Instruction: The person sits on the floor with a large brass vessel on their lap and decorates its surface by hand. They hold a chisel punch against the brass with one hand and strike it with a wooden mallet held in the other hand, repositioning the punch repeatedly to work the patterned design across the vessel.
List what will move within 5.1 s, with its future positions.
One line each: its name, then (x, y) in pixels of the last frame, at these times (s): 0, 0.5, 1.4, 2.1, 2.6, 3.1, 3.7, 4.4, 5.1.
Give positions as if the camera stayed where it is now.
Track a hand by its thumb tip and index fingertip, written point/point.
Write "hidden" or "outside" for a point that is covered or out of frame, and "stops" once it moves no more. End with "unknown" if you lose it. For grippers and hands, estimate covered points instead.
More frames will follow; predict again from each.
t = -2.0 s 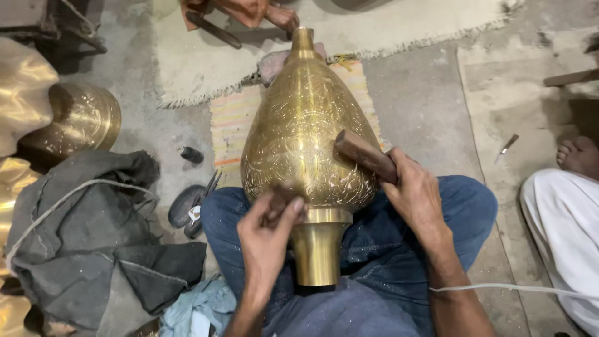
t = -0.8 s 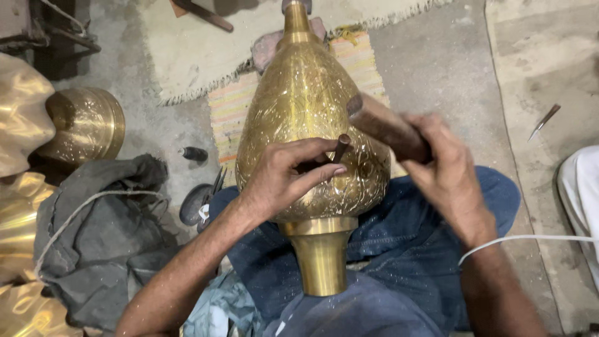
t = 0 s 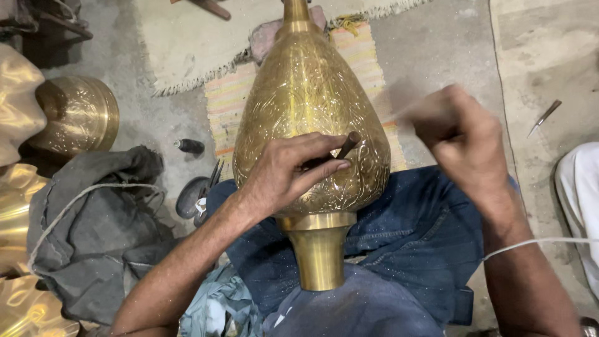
metal chisel punch: (347, 146) (351, 154) (343, 166) (334, 154) (329, 152) (331, 150) (333, 149) (336, 151) (336, 156)
wooden mallet stick: (429, 114) (440, 118) (424, 142) (432, 126) (398, 132) (387, 134) (429, 114) (433, 105) (389, 142)
left hand: (341, 170)/(347, 146) (344, 176)/(348, 150) (334, 188)/(343, 161) (325, 178)/(330, 151) (322, 176)/(327, 151) (325, 173)/(329, 149) (324, 173)/(330, 147) (325, 176)/(332, 153) (327, 177)/(335, 152)
right hand: (413, 124)/(430, 114) (420, 136)/(430, 129) (421, 170)/(424, 149) (397, 140)/(407, 132) (396, 150)/(409, 135) (412, 153)/(406, 133) (408, 150)/(416, 139) (406, 151)/(405, 133) (410, 151)/(415, 145)

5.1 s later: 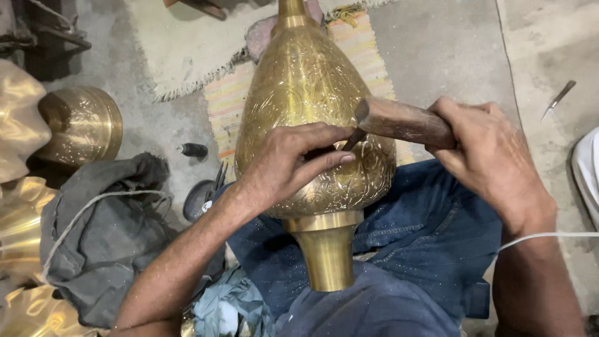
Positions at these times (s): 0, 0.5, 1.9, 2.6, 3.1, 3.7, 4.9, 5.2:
metal chisel punch: (355, 139) (353, 144) (365, 149) (342, 124) (335, 121) stops
wooden mallet stick: (409, 123) (406, 126) (418, 139) (391, 121) (453, 25) (385, 88) (456, 48) (451, 46)
left hand: (346, 163)/(352, 136) (347, 164)/(354, 137) (354, 170)/(364, 143) (347, 150)/(340, 121) (344, 145)/(336, 118) (340, 144)/(327, 119) stops
right hand: (432, 131)/(437, 123) (426, 134)/(432, 122) (437, 141)/(442, 134) (420, 141)/(422, 122) (430, 66)/(448, 49) (419, 96)/(425, 68) (415, 73)/(419, 72) (414, 87)/(417, 65)

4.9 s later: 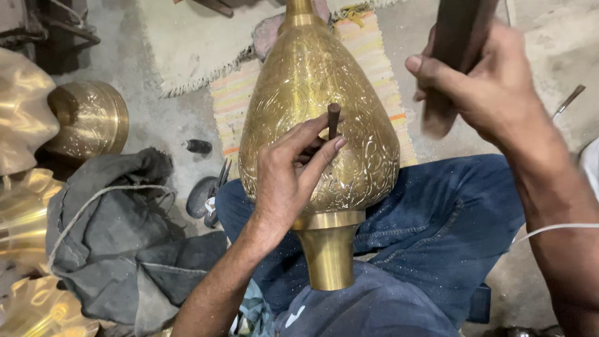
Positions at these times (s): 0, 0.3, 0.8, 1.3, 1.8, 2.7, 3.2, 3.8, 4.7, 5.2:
metal chisel punch: (333, 122) (335, 122) (337, 124) (342, 126) (370, 131) (374, 128) (375, 129) (377, 125) stops
wooden mallet stick: (459, 51) (453, 50) (439, 53) (427, 69) (398, 130) (430, 125) (428, 121) (462, 99) (438, 118) (500, 92)
left hand: (339, 146)/(331, 118) (341, 147)/(333, 120) (343, 147)/(335, 123) (344, 150)/(338, 125) (365, 158)/(369, 132) (364, 156)/(366, 130) stops
right hand: (417, 76)/(421, 75) (415, 90)/(419, 67) (419, 107)/(418, 87) (423, 123)/(432, 102) (422, 152)/(422, 126) (450, 142)/(460, 127) (442, 145)/(451, 133) (446, 135)/(458, 125) (445, 135)/(459, 122) (447, 125)/(455, 120)

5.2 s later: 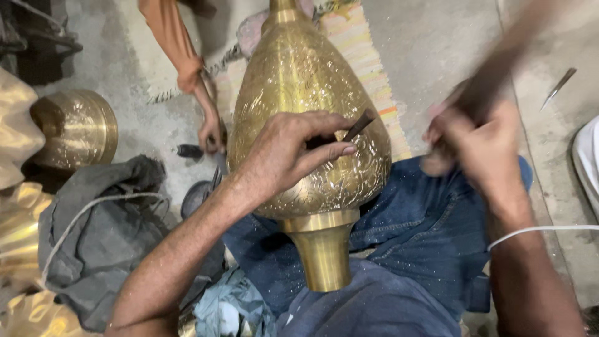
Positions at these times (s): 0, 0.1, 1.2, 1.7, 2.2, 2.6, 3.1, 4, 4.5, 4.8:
large engraved brass vase: (307, 117) (307, 117) (307, 117) (307, 117) (299, 138) (289, 137) (285, 144) stops
metal chisel punch: (359, 125) (360, 126) (361, 130) (360, 136) (180, 151) (175, 163) (288, 156) (277, 157) (279, 154) (281, 152)
wooden mallet stick: (482, 86) (422, 110) (466, 89) (412, 122) (401, 127) (390, 123) (364, 118) (308, 101) (336, 49) (331, 57)
left hand: (347, 156)/(348, 129) (348, 155)/(349, 129) (349, 157)/(352, 129) (345, 159)/(350, 134) (178, 145)/(175, 130) (173, 148)/(171, 136) (291, 183)/(283, 152) (292, 174)/(280, 162) (292, 173)/(279, 156) (291, 171)/(280, 155)
right hand: (431, 121)/(439, 116) (433, 124)/(439, 113) (427, 132)/(433, 127) (423, 140)/(433, 124) (377, 99)/(368, 119) (360, 117)/(368, 132) (381, 150)/(391, 121) (349, 90)/(346, 70) (326, 86)/(327, 52) (339, 98)/(331, 73)

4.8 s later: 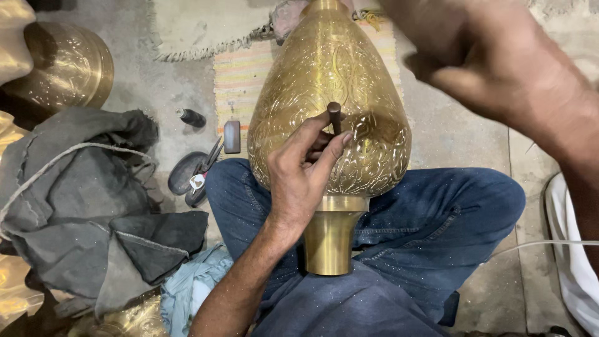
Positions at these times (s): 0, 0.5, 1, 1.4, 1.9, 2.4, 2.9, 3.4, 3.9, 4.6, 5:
metal chisel punch: (335, 118) (337, 116) (339, 114) (340, 116) (343, 117) (345, 114) (348, 109) (349, 107) (351, 107) stops
wooden mallet stick: (431, 28) (447, 31) (448, 33) (387, 77) (393, 80) (394, 83) (449, 60) (466, 48) (472, 42) (463, 68) (408, 91)
left hand: (341, 139)/(331, 121) (344, 138)/(333, 114) (345, 137)/(334, 114) (345, 137)/(336, 114) (346, 136)/(339, 110) (348, 132)/(343, 109) (350, 134)/(345, 110) (349, 132)/(343, 107) (348, 133)/(345, 105) stops
right hand: (422, 71)/(424, 44) (420, 74)/(424, 52) (423, 71)/(434, 43) (433, 76)/(436, 54) (435, 76)/(437, 48) (437, 87)/(440, 62) (434, 95)/(446, 74) (439, 95)/(444, 69) (433, 88)/(440, 65) (429, 97)/(439, 86) (439, 107)/(444, 84)

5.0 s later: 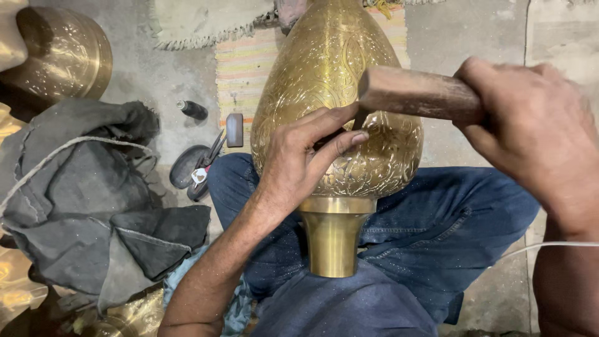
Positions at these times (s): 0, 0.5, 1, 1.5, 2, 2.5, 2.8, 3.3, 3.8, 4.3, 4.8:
metal chisel punch: (360, 118) (363, 120) (368, 115) (371, 118) (374, 121) (369, 126) (338, 95) (349, 115) (362, 110) (366, 118) (365, 117)
wooden mallet stick: (423, 95) (428, 97) (444, 95) (517, 76) (468, 110) (432, 112) (459, 100) (417, 119) (450, 75) (430, 97) (431, 97)
left hand: (358, 140)/(357, 109) (357, 141)/(361, 106) (357, 141)/(362, 110) (357, 143)/(367, 113) (355, 146)/(366, 117) (355, 144)/(370, 118) (331, 113)/(335, 97) (352, 144)/(351, 113) (355, 143)/(359, 111) (357, 145)/(360, 116) (358, 141)/(361, 109)
right hand: (458, 114)/(465, 89) (458, 115)/(467, 86) (444, 111)/(461, 95) (457, 112)/(469, 108) (456, 123)/(472, 108) (458, 118)/(466, 94) (469, 125)/(486, 106) (443, 152)/(457, 131) (465, 102)/(486, 77) (459, 115)/(483, 90) (470, 115)/(486, 92)

